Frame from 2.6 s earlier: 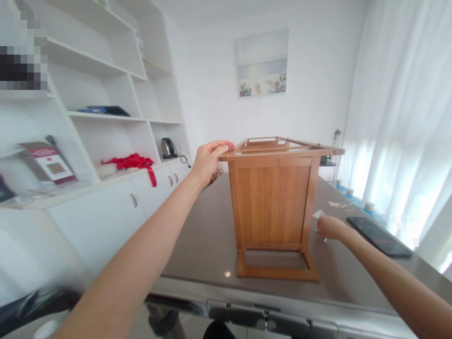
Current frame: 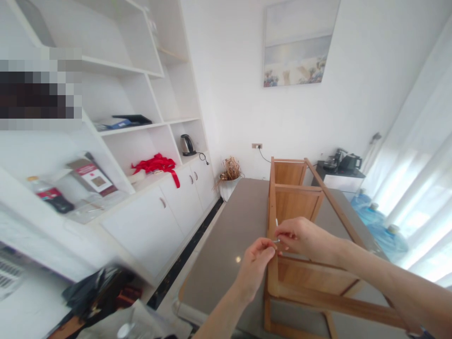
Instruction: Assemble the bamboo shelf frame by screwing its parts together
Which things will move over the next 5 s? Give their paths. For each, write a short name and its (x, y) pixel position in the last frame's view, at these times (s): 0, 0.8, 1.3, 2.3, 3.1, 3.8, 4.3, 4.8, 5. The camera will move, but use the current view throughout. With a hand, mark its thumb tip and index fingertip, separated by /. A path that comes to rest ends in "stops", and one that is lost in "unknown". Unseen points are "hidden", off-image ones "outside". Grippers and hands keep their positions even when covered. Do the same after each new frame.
silver hex key: (277, 233) (274, 243) (275, 248) hidden (270, 252) (265, 235) (273, 249) (281, 265) (280, 264)
left hand: (276, 250)/(277, 250) (271, 239)/(277, 247) (274, 248)/(276, 249) (267, 248)/(268, 246) (268, 258)/(265, 276) (264, 232)/(260, 240) (267, 231)/(266, 239) (270, 251)/(260, 268) (291, 277)/(273, 287)
right hand: (285, 237)/(282, 248) (276, 244)/(280, 250) (280, 246)/(289, 253) (276, 241)/(281, 246) (276, 245)/(285, 257) (276, 244)/(270, 247) (273, 243)/(272, 250) (277, 250)/(276, 258) (275, 251)/(275, 257)

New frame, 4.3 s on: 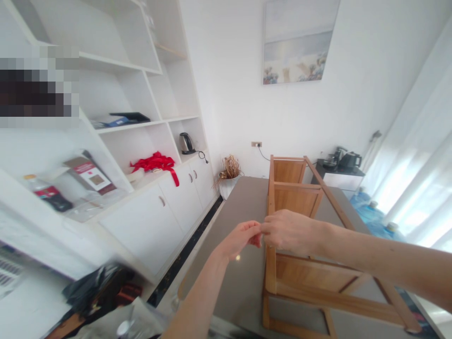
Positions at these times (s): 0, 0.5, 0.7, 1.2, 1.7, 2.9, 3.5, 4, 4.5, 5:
silver hex key: (271, 246) (279, 263) (278, 261) (267, 249) (265, 236) (280, 257) (270, 252) (266, 238) (273, 250) (282, 265)
left hand: (265, 229)/(264, 237) (268, 248)/(258, 266) (289, 275)/(270, 285) (261, 252)/(258, 267) (263, 234)/(255, 241) (280, 263)/(265, 281) (266, 262)/(261, 276) (261, 232)/(256, 241) (274, 227)/(270, 235) (277, 261)/(260, 279)
right hand: (271, 241)/(270, 247) (275, 248)/(274, 256) (273, 249)/(272, 255) (271, 241)/(270, 245) (277, 245)/(269, 245) (274, 249)/(274, 255) (273, 246)/(278, 256) (272, 236)/(278, 245) (276, 242)/(275, 246) (274, 250)/(277, 258)

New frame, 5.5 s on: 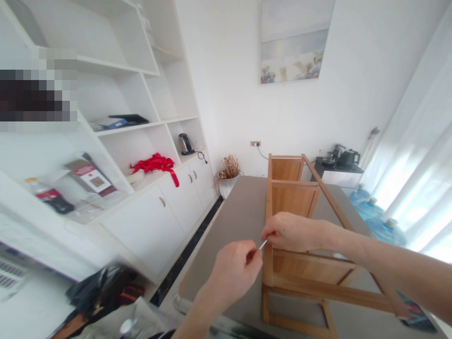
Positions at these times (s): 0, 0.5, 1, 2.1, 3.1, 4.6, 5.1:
silver hex key: (263, 245) (262, 229) hidden (264, 234) (273, 246) (262, 236) (333, 219)
left hand: (256, 251)/(253, 268) (260, 228)/(263, 230) (259, 226)/(263, 231) (262, 233)/(267, 236) (278, 254)/(260, 270) (255, 224)/(260, 239) (341, 247)/(337, 253)
right hand: (273, 239)/(267, 247) (274, 234)/(261, 240) (273, 235)/(279, 240) (271, 236)/(266, 240) (276, 241)/(270, 253) (271, 236)/(268, 246) (350, 220)/(341, 222)

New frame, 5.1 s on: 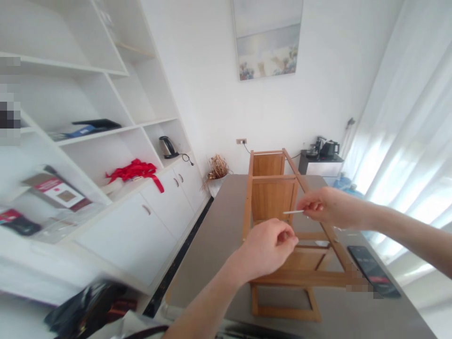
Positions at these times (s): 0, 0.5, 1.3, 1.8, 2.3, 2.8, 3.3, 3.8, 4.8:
silver hex key: (294, 212) (350, 240) (356, 245) (360, 246) (361, 248) (358, 246) (359, 245) (362, 241) (346, 228)
left hand: (296, 239)/(295, 244) (344, 241)/(338, 235) (349, 240)/(346, 241) (348, 239)/(343, 237) (347, 239)/(342, 237) (339, 236)/(337, 233) (339, 235)/(336, 233) (369, 245)/(359, 254) (343, 229)/(344, 232)
right hand: (307, 211)/(301, 214) (363, 233)/(355, 237) (364, 236)/(357, 242) (367, 238)/(359, 243) (369, 238)/(357, 242) (364, 235)/(355, 241) (365, 234)/(356, 240) (367, 238)/(357, 242) (368, 238)/(352, 240)

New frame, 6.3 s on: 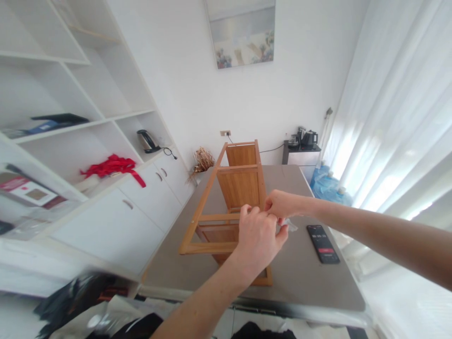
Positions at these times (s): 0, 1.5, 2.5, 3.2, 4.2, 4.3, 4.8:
left hand: (285, 225)/(279, 230) (262, 209)/(262, 214) (261, 207)/(259, 208) (263, 203)/(263, 205) (257, 217)/(255, 220) (257, 213)/(256, 216) (266, 207)/(268, 205)
right hand: (271, 220)/(269, 222) (274, 217)/(275, 224) (270, 210)/(275, 216) (274, 214)/(272, 219) (267, 214)/(273, 220) (269, 211)/(273, 217) (275, 214)/(270, 215)

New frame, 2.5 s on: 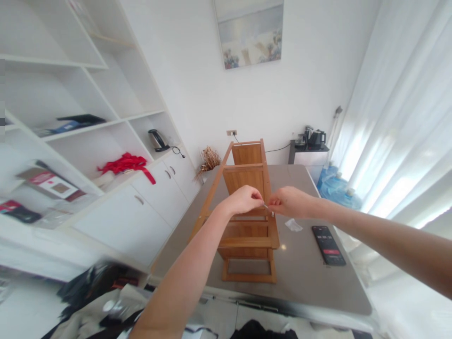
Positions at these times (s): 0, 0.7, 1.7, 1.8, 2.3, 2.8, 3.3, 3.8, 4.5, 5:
silver hex key: (268, 208) hidden (264, 212) (266, 210) (272, 208) (270, 213) (281, 216) (289, 219) (291, 242) (293, 257)
left hand: (264, 204)/(262, 206) (265, 200)/(266, 202) (259, 213)/(257, 217) (260, 210)/(258, 212) (269, 204)/(271, 203) (267, 213)/(267, 222) (266, 217)/(271, 219) (277, 211)/(268, 220) (283, 205)/(268, 218) (282, 205)/(270, 215)
right hand: (273, 208)/(277, 214) (276, 211)/(274, 217) (269, 211)/(275, 217) (271, 209)/(276, 214) (277, 211)/(273, 212) (276, 212)/(280, 218) (271, 212)/(281, 218) (290, 218)/(291, 220) (297, 258)/(295, 260) (298, 256)/(295, 256)

